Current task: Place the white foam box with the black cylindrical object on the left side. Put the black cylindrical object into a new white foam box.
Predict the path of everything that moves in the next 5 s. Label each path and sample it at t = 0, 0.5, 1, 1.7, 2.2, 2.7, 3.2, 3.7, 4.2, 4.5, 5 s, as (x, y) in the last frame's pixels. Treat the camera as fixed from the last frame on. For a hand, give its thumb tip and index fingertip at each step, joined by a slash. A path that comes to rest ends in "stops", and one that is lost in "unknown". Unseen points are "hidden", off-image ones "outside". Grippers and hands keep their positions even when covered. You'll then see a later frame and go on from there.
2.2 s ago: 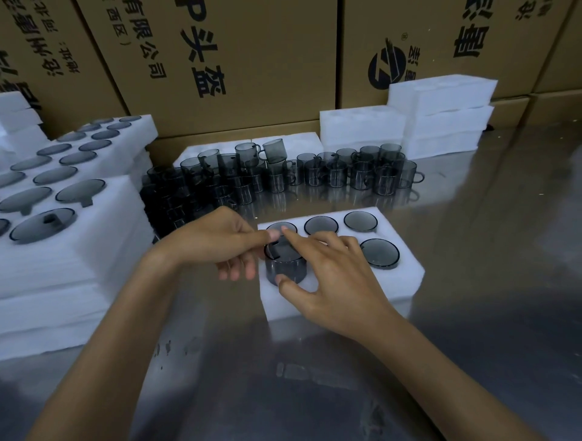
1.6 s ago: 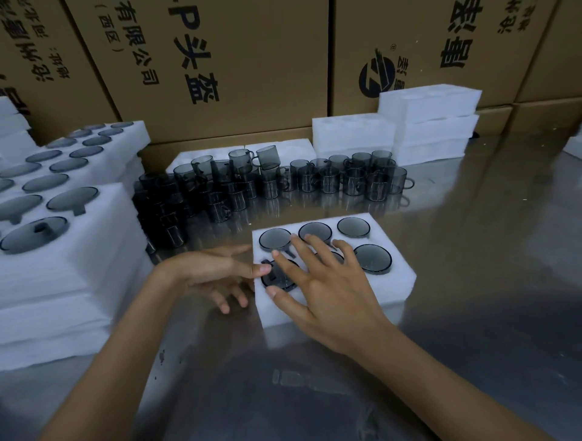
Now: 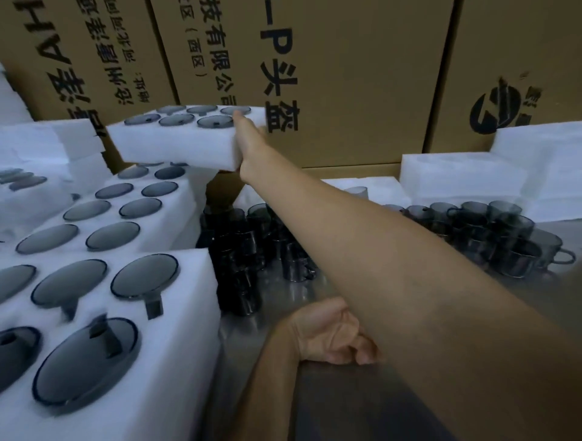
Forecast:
white foam box: (186, 136) (166, 154) (144, 173) stops
white foam box: (459, 175) (459, 175) (459, 175) (456, 175) (445, 182) (463, 336) (467, 341) (497, 388) stops
smoky black glass cup: (516, 259) (516, 259) (516, 259) (516, 259) (516, 259) (516, 259) (525, 260) (475, 320) (452, 329) (446, 335) (448, 339)

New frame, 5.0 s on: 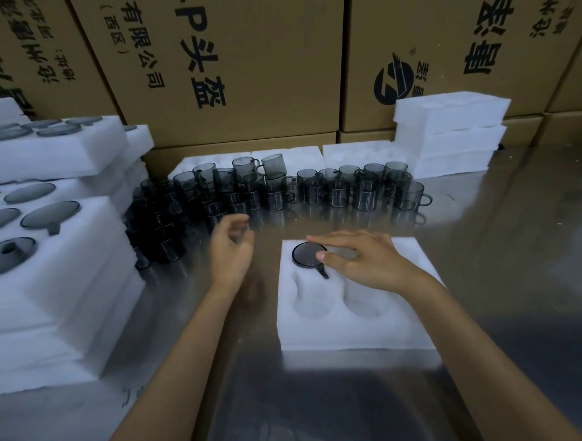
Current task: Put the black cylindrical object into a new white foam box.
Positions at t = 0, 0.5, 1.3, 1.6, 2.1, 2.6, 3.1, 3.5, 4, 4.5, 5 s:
white foam box: (357, 293) (357, 293) (357, 293) (357, 293) (357, 293) (329, 299) (334, 301) stops
smoky black glass cup: (309, 256) (287, 264) stops
smoky black glass cup: (216, 216) (218, 223) (354, 243) (355, 248) (356, 257) (326, 258) stops
smoky black glass cup: (170, 244) (170, 244) (170, 244) (170, 244) (170, 244) (219, 239) (280, 233) (343, 226) (371, 243) (377, 248) (373, 253)
left hand: (247, 235)/(248, 219) (221, 234)/(222, 231) (364, 252)/(357, 209) (364, 261)/(359, 217) (355, 252)/(357, 236) (208, 236)/(185, 214) (210, 243)/(215, 230) (335, 229)/(347, 197) (339, 246)/(364, 242) (358, 253)/(371, 249) (350, 252)/(365, 236)
right hand: (317, 249)/(303, 234) (336, 234)/(318, 223) (372, 228)/(361, 224) (371, 238)/(362, 231) (367, 254)/(361, 242) (344, 248)/(338, 241) (344, 243)/(339, 239) (374, 202)/(357, 199) (387, 255)/(388, 253) (387, 258)/(370, 230) (377, 255)/(364, 243)

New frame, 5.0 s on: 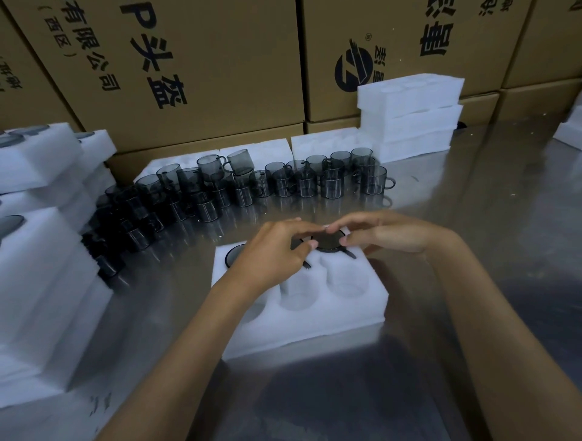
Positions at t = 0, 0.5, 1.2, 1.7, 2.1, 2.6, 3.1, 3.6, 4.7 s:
smoky black glass cup: hidden hidden (212, 235) (298, 212) (343, 267) (344, 270) (345, 272) (346, 271) (339, 274)
left hand: (312, 241)/(325, 224) (174, 241)/(149, 213) (210, 228)/(210, 193) (306, 217)/(311, 174) (326, 242)/(328, 223) (324, 259)/(328, 236) (329, 261)/(332, 239) (349, 283)/(348, 248) (222, 194)/(226, 181)
right hand: (337, 242)/(324, 231) (342, 245)/(330, 227) (334, 230)/(328, 223) (284, 244)/(279, 206) (354, 301)/(329, 251) (337, 287)/(320, 255) (343, 247)/(366, 264) (355, 259)/(365, 261) (347, 199)/(348, 225)

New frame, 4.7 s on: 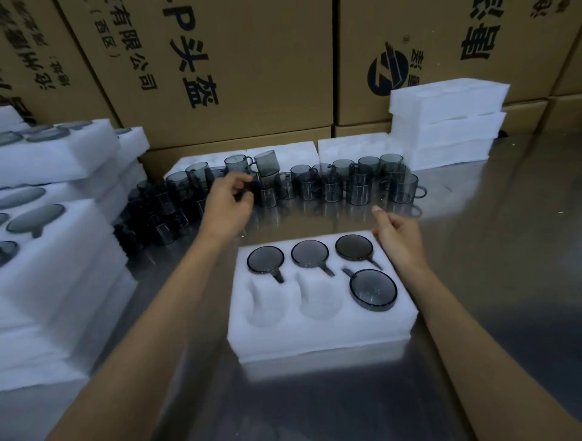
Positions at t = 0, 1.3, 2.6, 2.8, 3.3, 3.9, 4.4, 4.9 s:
smoky black glass cup: hidden (225, 215) (228, 205) (228, 207) (250, 277) (248, 285) (251, 289) (251, 293)
left hand: (248, 194)/(253, 181) (333, 303)/(338, 258) (232, 215)/(229, 206) (238, 211)/(236, 211) (244, 284)/(255, 255) (253, 299)/(270, 259) (260, 294)/(275, 261) (261, 293)/(270, 257)
right hand: (375, 206)/(375, 234) (385, 213)/(376, 237) (310, 232)/(310, 226) (309, 232)/(310, 227) (273, 266)/(255, 224) (269, 284)/(257, 259) (275, 291)/(274, 275) (273, 295)/(265, 259)

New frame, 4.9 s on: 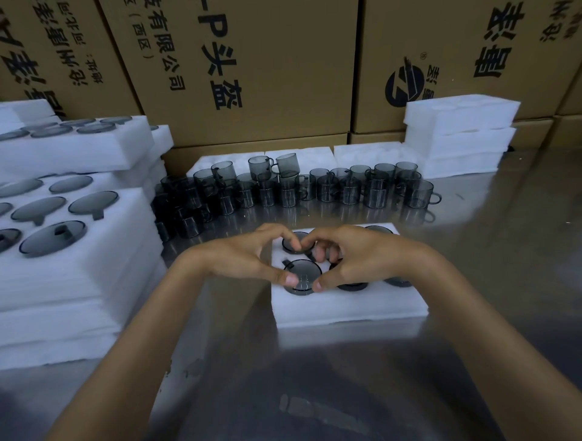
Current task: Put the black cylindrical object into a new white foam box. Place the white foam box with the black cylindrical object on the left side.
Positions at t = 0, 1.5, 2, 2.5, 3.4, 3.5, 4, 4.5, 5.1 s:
white foam box: (347, 276) (42, 130) (87, 154) (116, 169) stops
white foam box: (461, 113) (461, 113) (461, 113) (461, 113) (458, 110) (457, 109) (433, 124) (401, 234) (391, 252)
smoky black glass cup: (302, 276) outside hidden hidden hidden hidden hidden hidden hidden
left hand: (297, 282)/(303, 250) (271, 241)/(279, 247) unknown
right hand: (309, 284)/(298, 251) (135, 114)/(154, 136) unknown

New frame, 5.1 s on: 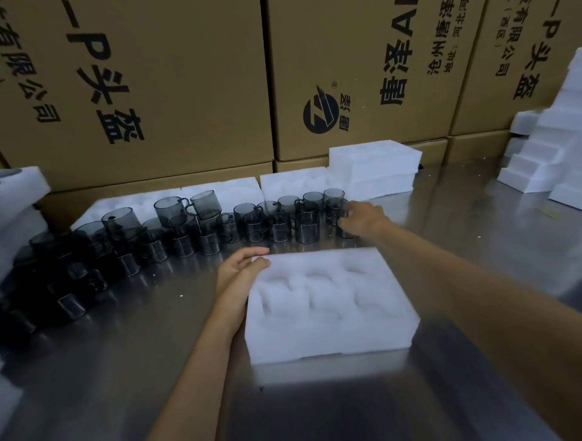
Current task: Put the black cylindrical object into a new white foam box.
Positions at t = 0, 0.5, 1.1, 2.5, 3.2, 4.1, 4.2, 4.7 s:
white foam box: (329, 303) (329, 304) (332, 340) stops
smoky black glass cup: (346, 225) (347, 225) (278, 290) (266, 302) (266, 302) (266, 302) (266, 302) hidden
smoky black glass cup: hidden hidden (336, 222) (336, 222) (322, 238) (315, 286) (315, 287) (314, 292)
left hand: (268, 263)/(268, 252) (270, 263)/(272, 255) (246, 273)/(266, 274) (244, 283)/(242, 266) (243, 271)/(254, 267) (305, 289)/(304, 257) (306, 288)/(305, 262) (299, 272)/(297, 282)
right hand: (344, 222)/(346, 218) (333, 228)/(353, 221) (246, 252)/(290, 259) (279, 252)/(273, 258) (308, 246)/(330, 224) (337, 285)/(308, 255) (336, 289)/(309, 259) (321, 265)/(304, 251)

